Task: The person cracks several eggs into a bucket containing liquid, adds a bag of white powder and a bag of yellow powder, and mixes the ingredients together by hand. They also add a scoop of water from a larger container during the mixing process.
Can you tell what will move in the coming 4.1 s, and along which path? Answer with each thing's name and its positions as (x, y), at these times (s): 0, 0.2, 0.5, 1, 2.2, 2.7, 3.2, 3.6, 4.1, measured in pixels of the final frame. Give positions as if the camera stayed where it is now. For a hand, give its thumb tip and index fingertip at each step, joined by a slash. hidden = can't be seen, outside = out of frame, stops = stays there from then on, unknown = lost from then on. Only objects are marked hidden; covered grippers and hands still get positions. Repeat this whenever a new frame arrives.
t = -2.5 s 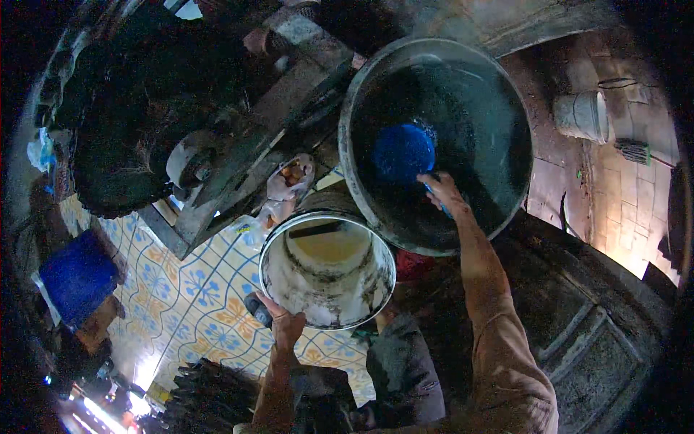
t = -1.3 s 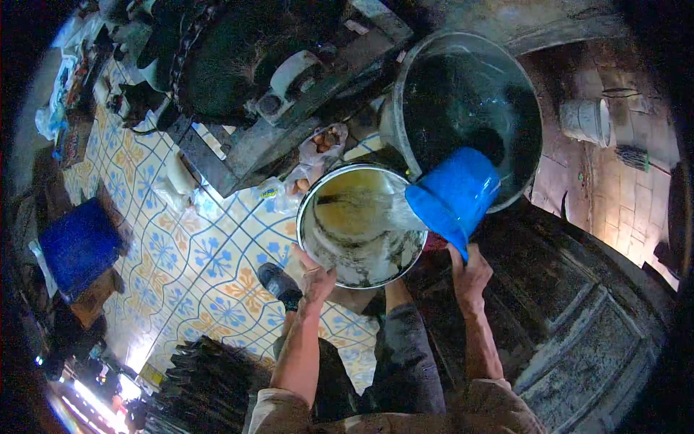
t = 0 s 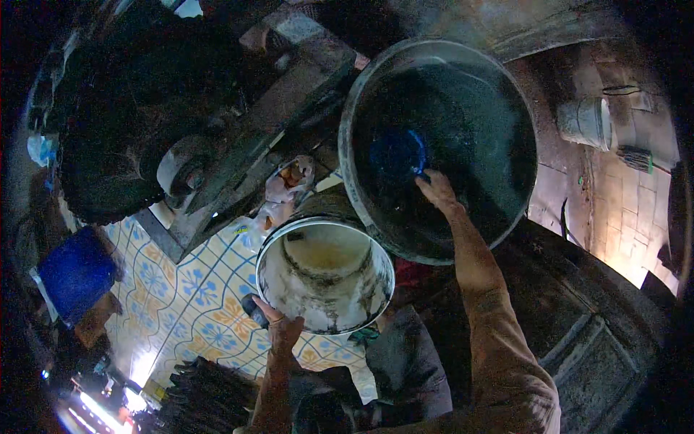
blue plastic water scoop: (398, 153) (408, 152) (426, 164) (419, 234) (448, 128) (400, 155) (422, 165) (435, 214) (422, 238)
right hand: (415, 178)/(424, 167) (423, 180)/(432, 186) (449, 202)/(450, 199) (435, 283)/(448, 271) (452, 180)/(456, 161) (417, 182)/(424, 184) (442, 198)/(448, 205) (449, 259)/(455, 251) (427, 296)/(438, 301)

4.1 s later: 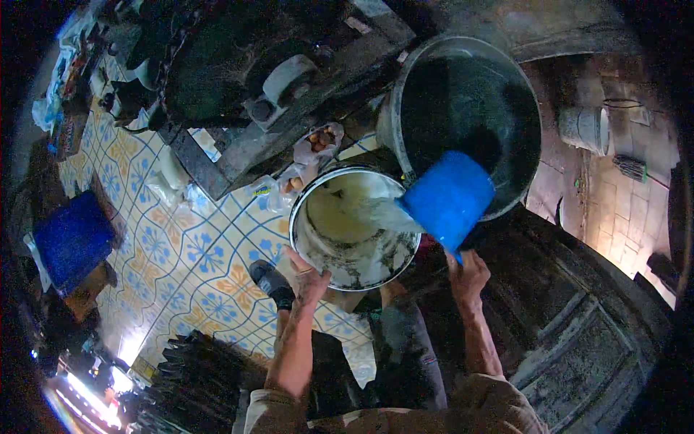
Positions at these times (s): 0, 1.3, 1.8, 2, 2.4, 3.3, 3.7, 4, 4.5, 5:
blue plastic water scoop: (449, 199) (441, 137) (466, 144) (469, 148) (480, 167) (444, 215) (468, 140) (454, 144) (454, 144) hidden
stained white bucket: (356, 228) (352, 230) (352, 230) (354, 229) (357, 227) (357, 226) (363, 225) (360, 226) (371, 222) (332, 268)
left hand: (327, 268)/(285, 248) (325, 271)/(280, 250) (324, 272)/(278, 249) (325, 270)/(279, 249) (325, 268)/(282, 245) (332, 266)/(288, 243) (333, 264)/(294, 242) (328, 264)/(297, 244) (329, 253)/(311, 246) (276, 307)/(266, 298)
right hand: (452, 251)/(460, 257) (456, 165)/(464, 159) (478, 181)/(486, 175) (479, 188)/(484, 186) (484, 209)/(483, 214) (450, 256)/(454, 253) (478, 187)/(484, 180) (418, 223)/(427, 212) (426, 220)/(433, 208) (407, 261)/(421, 249)

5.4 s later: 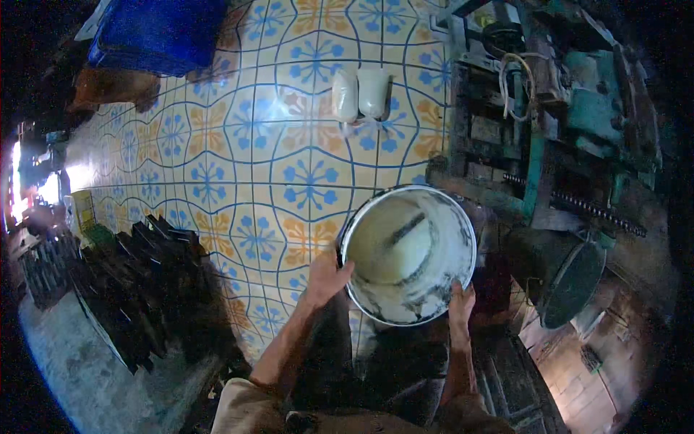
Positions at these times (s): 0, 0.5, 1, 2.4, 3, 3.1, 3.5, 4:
stained white bucket: (408, 255) (410, 183) (399, 187) (406, 177) stops
dark flat stirring stick: (404, 231) (404, 231) (400, 158) (408, 155) (387, 166) (396, 153) (409, 155) (388, 182)
left hand: (353, 260)/(341, 246) (345, 176)/(334, 173) (337, 164)/(327, 157) (342, 164)/(337, 148) stops
right hand: (456, 279)/(458, 275) (454, 217)/(470, 215) (408, 175)/(401, 163) (408, 173)/(412, 174) (390, 178)/(393, 178) (401, 167)/(404, 168) (402, 171)/(405, 172) (393, 182)/(397, 184)

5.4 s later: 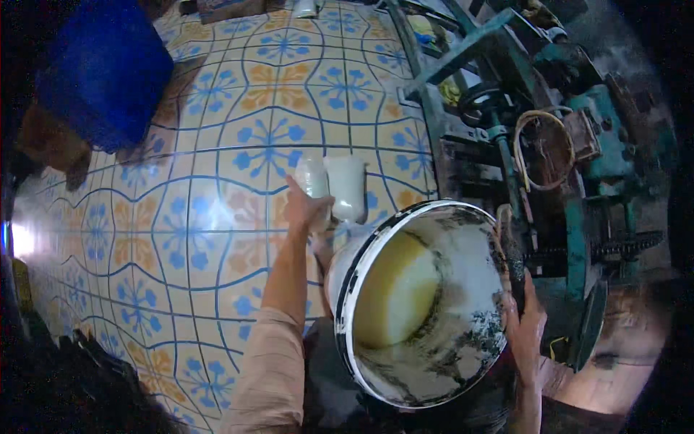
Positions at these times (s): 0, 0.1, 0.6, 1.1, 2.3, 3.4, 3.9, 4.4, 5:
stained white bucket: (421, 302) (422, 302) (427, 304) (437, 320) stops
dark flat stirring stick: (512, 257) (515, 258) (514, 262) (533, 287) stops
clear bag of white powder: (312, 187) (316, 185) (269, 208) (388, 295) (433, 298) (472, 288) (484, 301) (492, 302) (504, 311)
left hand: (332, 197)/(290, 174) (328, 199)/(292, 175) (278, 219)/(251, 198) (274, 356)/(297, 259) (425, 327)/(381, 280) (443, 286)/(400, 236) (486, 316)/(479, 265) (512, 331)/(528, 253) (534, 322)/(555, 278)
right hand: (511, 295)/(527, 270) (509, 296)/(530, 269) (491, 315)/(525, 279) (446, 340)/(488, 218) (438, 294)/(476, 231) (502, 313)/(515, 266) (532, 261)/(497, 235) (522, 261)/(501, 246) (519, 266)/(502, 252)

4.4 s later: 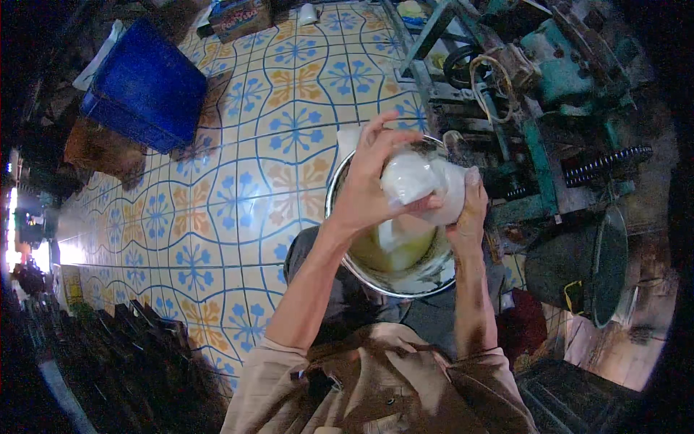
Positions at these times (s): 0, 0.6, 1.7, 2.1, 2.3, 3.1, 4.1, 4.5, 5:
clear bag of white powder: (423, 188) (434, 192) (421, 190) (414, 191) (416, 194) (423, 208) (422, 197) (415, 184) (425, 184)
left hand: (436, 203)/(417, 136) (445, 189)/(451, 153) (431, 192)/(395, 128) (418, 186)/(408, 163) (421, 183)/(415, 165) (409, 204)/(395, 180) (393, 194)/(386, 198) (380, 172)/(372, 174) (389, 152)/(377, 148)
right hand: (472, 171)/(458, 166) (468, 174)/(454, 168) (442, 206)/(445, 193) (433, 197)/(441, 184) (436, 192)/(438, 189) (430, 191)/(430, 194) (439, 184)/(449, 181) (441, 200)/(456, 185) (459, 203)/(460, 197)

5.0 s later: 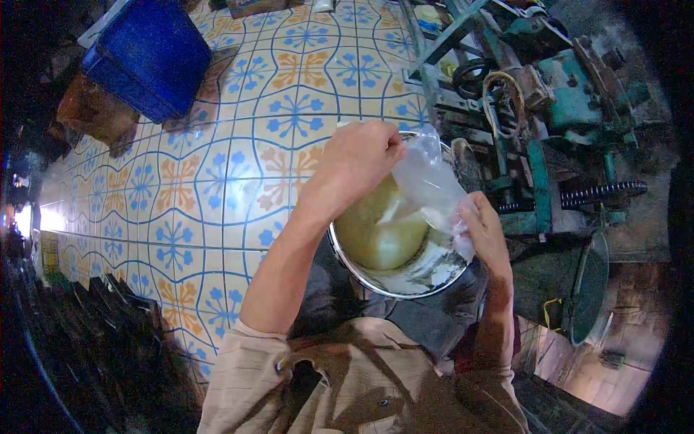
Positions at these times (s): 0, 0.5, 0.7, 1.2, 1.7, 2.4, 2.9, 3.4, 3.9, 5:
clear bag of white powder: (430, 187) (430, 189) (429, 184) (435, 181) (428, 190) (438, 194) (416, 192) (418, 187) (422, 165) (292, 106)
clear bag of off-white powder: (347, 125) (347, 125) (347, 125) (347, 125) (347, 125) (347, 125) (347, 125) (347, 125) (347, 125) (353, 146)
left hand: (403, 150)/(389, 144) (387, 152)/(376, 148) (385, 157)/(377, 153) (395, 152)/(390, 149) (387, 179)/(382, 175) (413, 163)/(400, 157) (373, 164)/(357, 162) (371, 147)/(366, 160) (389, 163)/(388, 161) (364, 150)/(332, 125)
right hand: (459, 210)/(459, 204) (476, 199)/(481, 194) (468, 211)/(478, 202) (486, 209)/(488, 200) (482, 213)/(483, 204) (479, 227)/(480, 220) (456, 222)/(455, 214) (463, 211)/(462, 208) (469, 219)/(470, 210) (413, 230)/(416, 225)

